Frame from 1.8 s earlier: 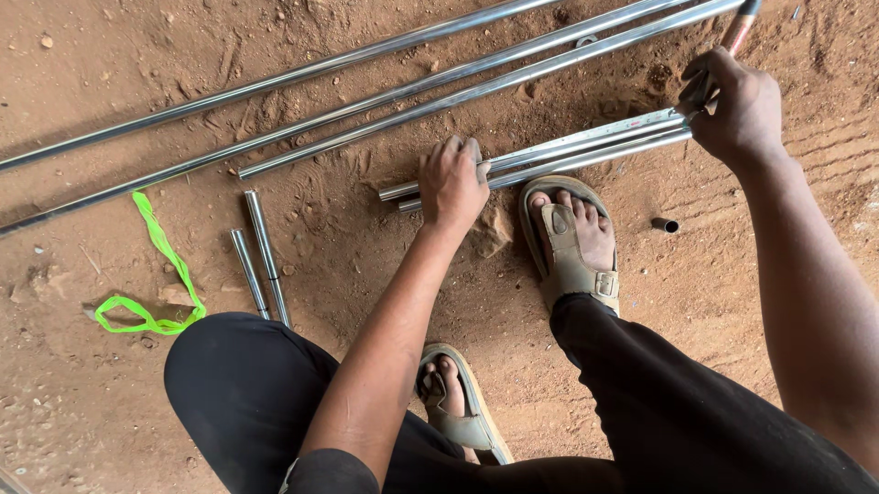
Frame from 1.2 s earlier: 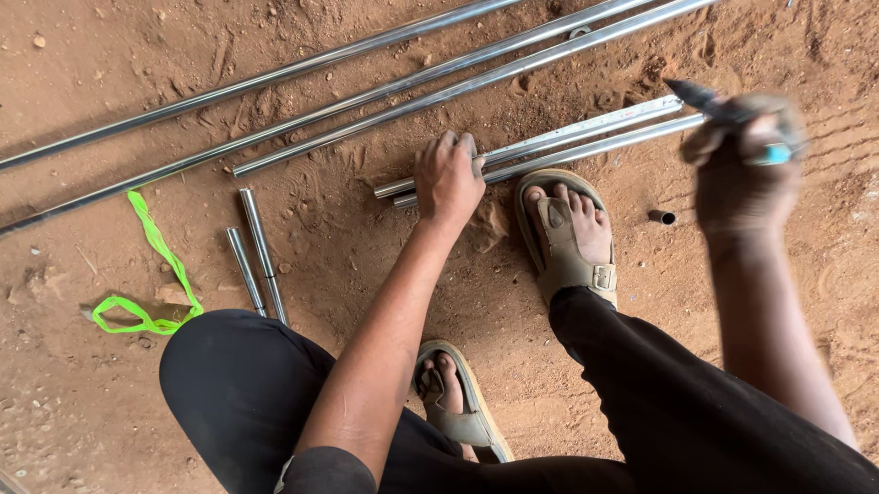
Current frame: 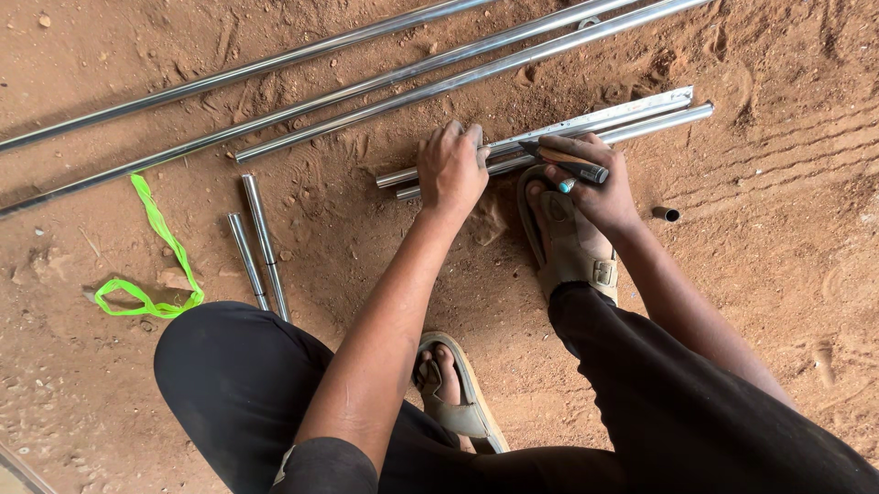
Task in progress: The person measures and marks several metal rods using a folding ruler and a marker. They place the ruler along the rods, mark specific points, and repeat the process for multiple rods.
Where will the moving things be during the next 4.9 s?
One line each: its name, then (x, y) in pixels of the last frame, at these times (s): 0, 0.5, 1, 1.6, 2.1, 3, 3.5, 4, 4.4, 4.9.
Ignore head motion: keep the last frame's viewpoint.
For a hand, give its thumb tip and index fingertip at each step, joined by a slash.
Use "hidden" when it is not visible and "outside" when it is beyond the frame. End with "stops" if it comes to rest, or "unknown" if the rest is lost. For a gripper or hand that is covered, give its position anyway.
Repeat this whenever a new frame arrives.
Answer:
black and orange marker pen: (564, 159) (566, 160) (564, 159) (564, 158) (563, 158) (567, 159) (566, 159) (574, 158) (654, 145) (590, 141)
measuring tape with blue case: (574, 125) (573, 124) (573, 124) (575, 124) (575, 123) (574, 123) (575, 124) (575, 124) (556, 74) (529, 151)
left hand: (481, 150)/(475, 146) (483, 148)/(476, 138) (482, 148)/(477, 144) (482, 148)/(477, 145) (482, 149)/(477, 146) (482, 148)/(476, 146) (483, 150)/(476, 143) (484, 149)/(477, 149) (488, 131)/(486, 123) (538, 158)/(550, 158)
right hand: (547, 172)/(543, 140) (549, 169)/(545, 138) (547, 170)/(542, 139) (546, 170)/(542, 139) (546, 170)/(542, 139) (549, 170)/(543, 140) (547, 169)/(543, 139) (559, 168)/(554, 147) (639, 150)/(634, 130) (537, 169)/(571, 130)

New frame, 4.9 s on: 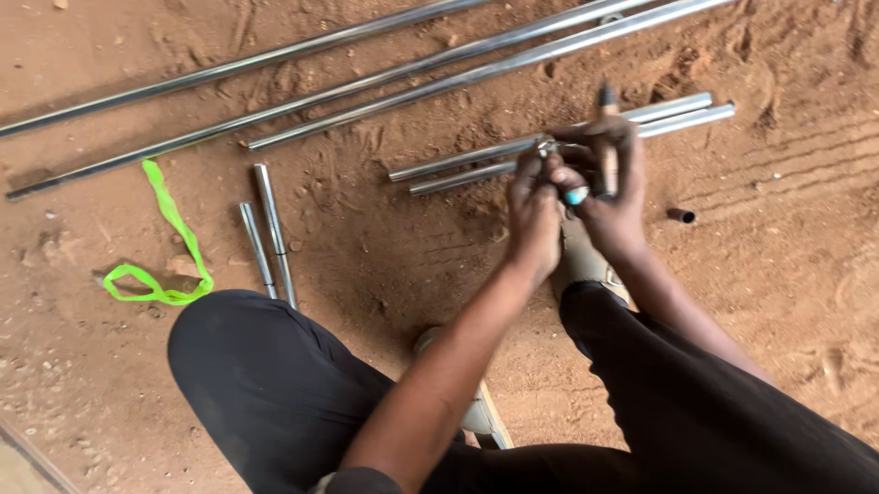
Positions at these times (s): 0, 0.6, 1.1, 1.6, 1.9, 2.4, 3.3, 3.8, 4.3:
black and orange marker pen: (608, 140) (657, 138) (696, 83) (697, 76) (697, 73) (697, 71) (579, 159) (690, 148) (819, 86)
measuring tape with blue case: (545, 148) (498, 180) (538, 156) (542, 151) (541, 150) (541, 149) (529, 196) (576, 155) (590, 132)
left hand: (553, 156)/(565, 156) (366, 178)/(372, 178) (402, 180)/(394, 181) (405, 183)/(396, 182) (405, 183)/(396, 181) (406, 180)/(397, 180) (544, 195)/(528, 180) (547, 176)/(544, 173) (477, 154)/(475, 150)
right hand: (553, 167)/(589, 128) (651, 156)/(638, 141) (700, 102)/(686, 92) (697, 97)/(688, 86) (700, 91)/(687, 76) (697, 92)/(690, 82) (555, 196)/(564, 157) (640, 152)/(686, 127) (779, 77)/(808, 42)

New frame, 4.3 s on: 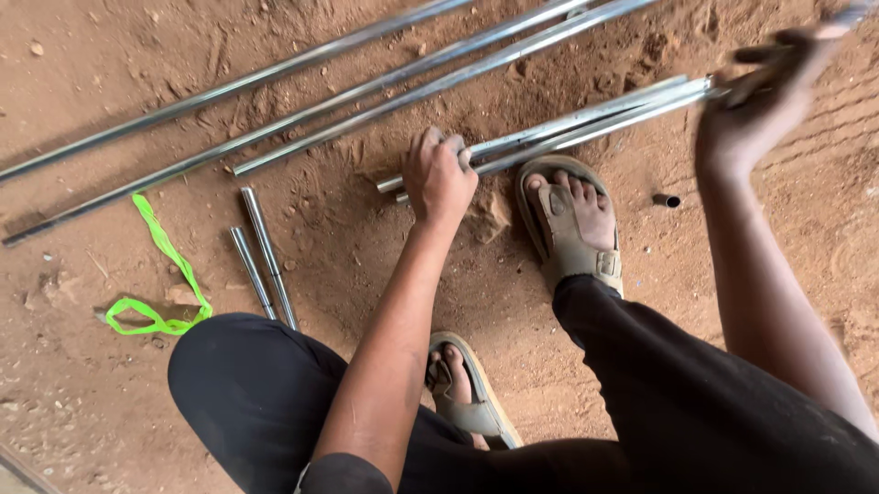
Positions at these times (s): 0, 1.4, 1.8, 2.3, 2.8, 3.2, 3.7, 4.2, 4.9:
black and orange marker pen: (790, 58) (668, 46) (687, 42) (698, 37) (694, 40) (694, 39) (692, 41) (580, 79) (594, 69)
measuring tape with blue case: (570, 123) (577, 111) (595, 106) (604, 102) (603, 103) (603, 103) (603, 103) (545, 129) (536, 129)
left hand: (462, 156)/(460, 152) (441, 158)/(431, 161) (455, 153)/(445, 156) (465, 151)/(451, 153) (461, 157)/(453, 152) (458, 161)/(455, 139) (456, 158)/(454, 138) (470, 154)/(464, 152) (452, 155)/(449, 157)
right hand: (750, 52)/(773, 16) (640, 63)/(641, 31) (663, 62)/(661, 28) (670, 53)/(672, 23) (670, 53)/(669, 23) (669, 51)/(669, 23) (671, 55)/(670, 28) (566, 98)/(556, 74) (583, 83)/(568, 64)

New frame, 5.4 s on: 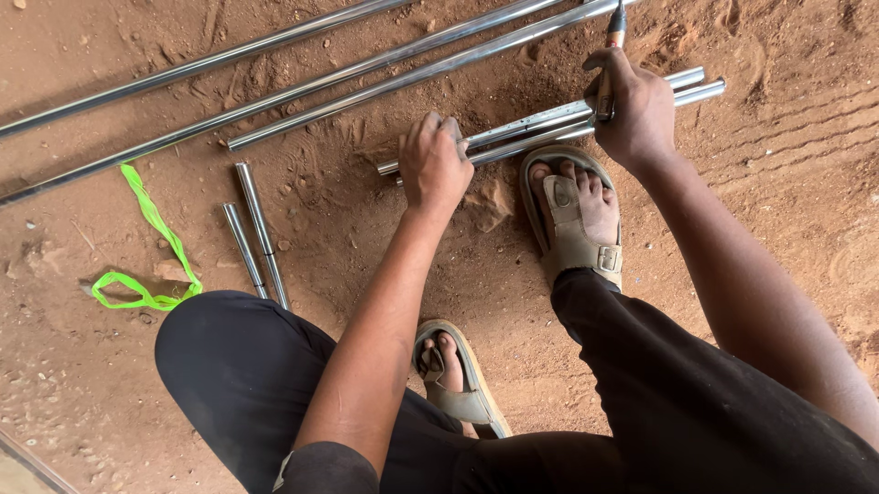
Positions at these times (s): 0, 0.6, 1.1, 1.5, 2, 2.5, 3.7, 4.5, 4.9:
black and orange marker pen: (611, 62) (751, 113) (705, 133) (719, 135) (721, 134) (727, 135) (732, 132) (658, 56) (661, 61)
left hand: (454, 146)/(453, 139) (455, 148)/(455, 138) (442, 144)/(450, 143) (442, 148)/(450, 145) (442, 148)/(449, 145) (437, 142)/(447, 148) (448, 139)/(449, 149) (446, 146)/(446, 153) (444, 149)/(451, 144)
right hand: (602, 76)/(582, 50) (758, 97)/(733, 82) (701, 132)/(693, 106) (719, 127)/(712, 107) (723, 129)/(716, 108) (729, 132)/(720, 109) (730, 121)/(732, 102) (649, 65)/(630, 46) (648, 65)/(631, 44)

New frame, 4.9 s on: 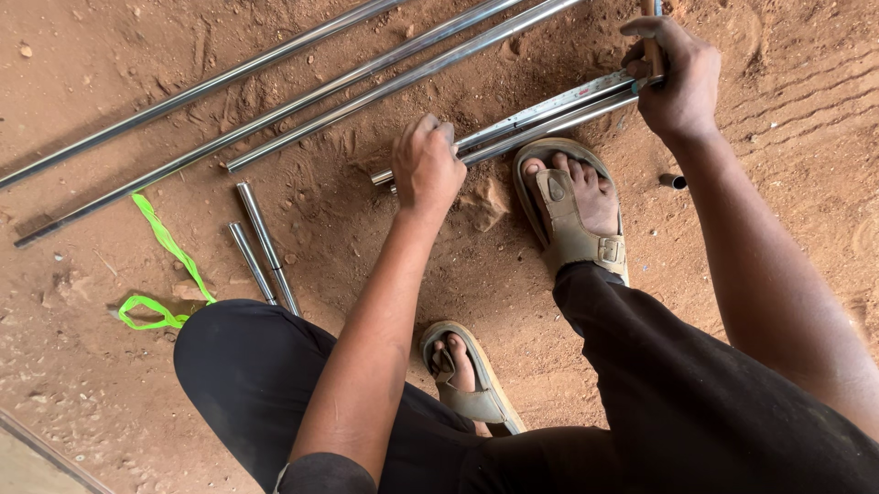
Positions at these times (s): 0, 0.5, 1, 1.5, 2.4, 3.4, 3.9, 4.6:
black and orange marker pen: (652, 38) (656, 37) (655, 38) (655, 40) (655, 40) (654, 42) (653, 44) (695, 44)
right hand: (639, 44)/(619, 24) (643, 51)/(624, 24) (641, 50)/(624, 23) (641, 52)/(624, 25) (644, 56)/(625, 26) (642, 55)/(625, 29) (644, 57)/(625, 31) (677, 62)/(673, 21)

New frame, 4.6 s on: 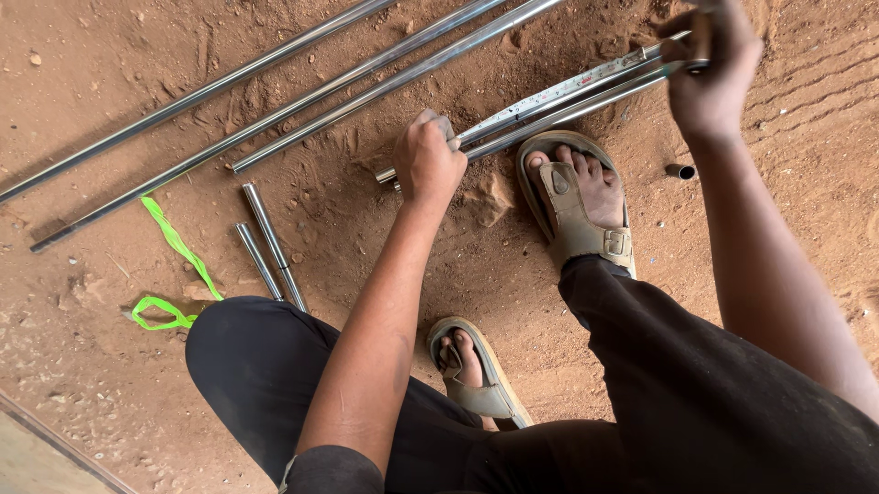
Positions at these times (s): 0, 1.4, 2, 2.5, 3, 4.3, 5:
black and orange marker pen: (700, 30) (723, 134) (684, 139) (690, 148) (703, 144) (740, 131) (692, 92)
left hand: (441, 141)/(448, 146) (435, 133)/(446, 139) (437, 137)/(447, 141) (437, 136)/(448, 139) (436, 133)/(447, 138) (467, 118)/(455, 95) (457, 110)/(461, 101)
right hand: (683, 49)/(678, 7) (675, 156)/(697, 135) (668, 177)/(657, 149) (683, 184)/(667, 155) (681, 174)/(672, 151) (724, 117)/(732, 98) (686, 87)/(675, 65)

